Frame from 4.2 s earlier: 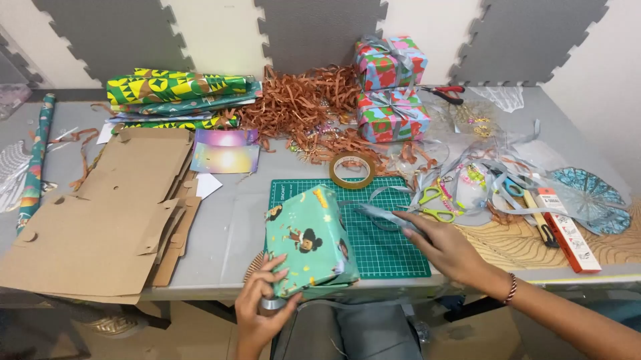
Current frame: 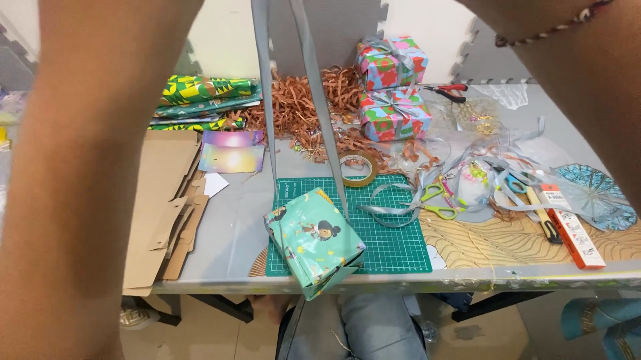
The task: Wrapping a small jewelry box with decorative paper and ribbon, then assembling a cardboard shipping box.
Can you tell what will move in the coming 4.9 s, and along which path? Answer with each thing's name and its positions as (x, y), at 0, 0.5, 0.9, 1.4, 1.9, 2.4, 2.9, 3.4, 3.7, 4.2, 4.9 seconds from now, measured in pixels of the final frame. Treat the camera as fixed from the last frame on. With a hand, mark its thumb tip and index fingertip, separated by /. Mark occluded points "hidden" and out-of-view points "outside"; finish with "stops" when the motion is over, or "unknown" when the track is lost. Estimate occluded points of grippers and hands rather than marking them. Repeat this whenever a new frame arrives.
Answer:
silver-blue satin ribbon: hidden (319, 105) (323, 91) (272, 114) (300, 120) (313, 223) (314, 235) (311, 233) (315, 235) stops

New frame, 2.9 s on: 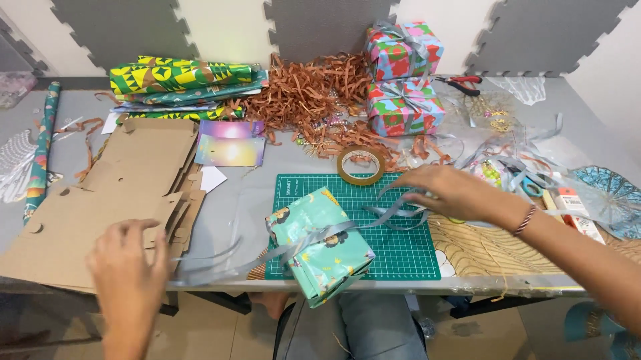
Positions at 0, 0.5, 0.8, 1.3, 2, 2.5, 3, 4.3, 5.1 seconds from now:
mint green wrapped gift box: (319, 245) (319, 245) (319, 245) (322, 242) (321, 246) (323, 249) (324, 247) (324, 252) (334, 276)
silver-blue satin ribbon: (319, 236) (316, 235) (320, 238) (324, 235) (325, 239) (324, 242) (323, 240) (324, 248) (349, 275)
left hand: (168, 236)/(163, 229) (285, 254)/(278, 263) (278, 250)/(270, 269) (278, 248)/(277, 259) (273, 229)/(272, 245) (267, 245)/(275, 244) (266, 247)/(276, 250) (277, 259)/(268, 266) (262, 278)/(253, 289)
right hand: (408, 203)/(395, 191) (369, 239)/(379, 240) (370, 215)/(375, 228) (371, 217)/(381, 231) (384, 236)/(383, 249) (380, 239)/(382, 253) (382, 237)/(386, 245) (370, 244)/(375, 253) (407, 285)/(410, 280)

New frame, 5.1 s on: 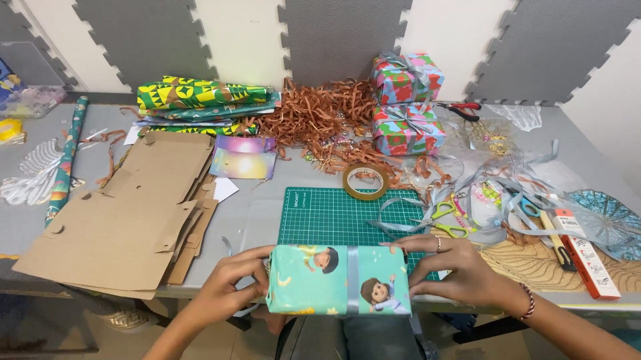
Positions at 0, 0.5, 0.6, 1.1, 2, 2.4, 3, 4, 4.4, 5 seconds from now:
mint green wrapped gift box: (339, 280) (342, 272) (341, 270) (340, 271) (339, 271) (340, 273) (339, 273) (337, 272) (337, 270) (351, 272)
silver-blue satin ribbon: (353, 279) (348, 267) (348, 267) (348, 269) (348, 271) (347, 274) (346, 274) (360, 263) (359, 257) (359, 251)
left hand: (271, 279)/(262, 290) (298, 303)/(303, 275) (299, 320)/(304, 275) (270, 278)/(269, 277) (350, 267)/(347, 264) (344, 268)/(343, 273) (344, 270)/(343, 273) (341, 272)/(340, 267) (340, 268)/(337, 263) (347, 255)/(343, 248)
right hand: (407, 290)/(410, 286) (398, 282)/(379, 277) (397, 282)/(376, 274) (402, 270)/(370, 277) (391, 268)/(381, 274) (393, 268)/(379, 268) (421, 252)/(416, 254) (420, 214)/(398, 211) (402, 220)/(382, 210) (364, 220)/(348, 214)

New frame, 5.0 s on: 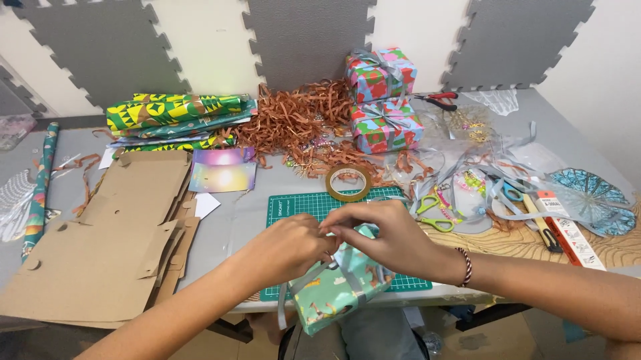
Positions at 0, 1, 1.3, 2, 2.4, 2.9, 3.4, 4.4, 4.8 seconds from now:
mint green wrapped gift box: (337, 278) (329, 266) (322, 274) (322, 274) (322, 274) (322, 274) (322, 274) (323, 269) (326, 267)
silver-blue satin ribbon: (339, 258) (328, 246) (325, 233) (313, 236) (311, 248) (316, 249) (316, 243) (318, 245) (324, 251)
left hand: (330, 262)/(325, 255) (380, 211)/(353, 204) (338, 195)/(322, 177) (295, 248)/(288, 247) (280, 252)/(277, 259) (319, 224)/(328, 266) (295, 196)/(317, 220) (270, 242)/(274, 255) (255, 259)/(252, 276)
right hand: (339, 227)/(321, 223) (310, 234)/(305, 229) (318, 230)/(306, 211) (318, 231)/(308, 229) (322, 243)/(310, 238) (319, 235)/(307, 240) (331, 238)/(312, 243) (345, 230)/(333, 229) (359, 233)/(350, 232)

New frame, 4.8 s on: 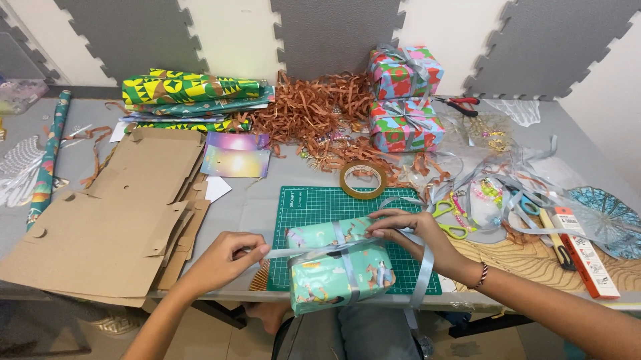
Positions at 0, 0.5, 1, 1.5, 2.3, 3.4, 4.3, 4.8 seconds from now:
silver-blue satin ribbon: (339, 247) (338, 253) (341, 252) (343, 250) (347, 250) (346, 248) (350, 253) (349, 247)
left hand: (267, 248)/(262, 265) (261, 262)/(256, 280) (266, 273)/(263, 274) (283, 266)/(275, 270) (317, 263)/(320, 286) (330, 238)/(328, 252) (341, 254)/(348, 252) (341, 253)/(333, 226)
right hand: (377, 232)/(367, 231) (382, 241)/(371, 241) (387, 253)/(375, 245) (389, 252)/(376, 244) (440, 236)/(454, 245) (356, 251)/(351, 258) (357, 251)/(350, 247) (358, 241)/(344, 225)

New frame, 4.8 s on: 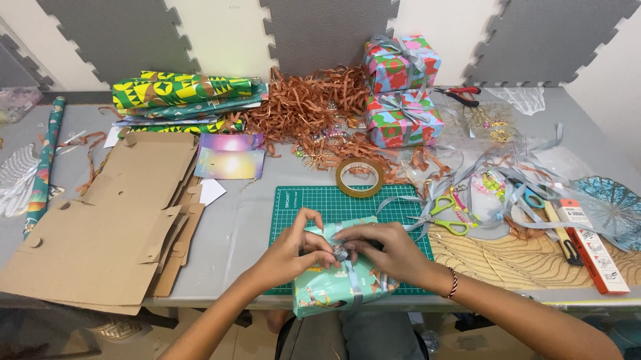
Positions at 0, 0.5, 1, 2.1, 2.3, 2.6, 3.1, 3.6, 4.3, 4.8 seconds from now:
left hand: (335, 259)/(326, 231) (333, 250)/(324, 217) (325, 245)/(325, 216) (328, 247)/(331, 228) (330, 246)/(333, 233) (328, 246)/(326, 237) (320, 246)/(325, 240) (306, 233)/(311, 235) (304, 229)/(296, 233) (302, 231)/(296, 232)
right hand: (352, 246)/(337, 230) (341, 258)/(336, 244) (346, 248)/(337, 244) (346, 253)/(341, 252) (347, 261)/(342, 249) (351, 267)/(337, 255) (360, 274)/(345, 267) (365, 279)/(350, 269) (379, 276)/(377, 279) (387, 273)/(382, 277)

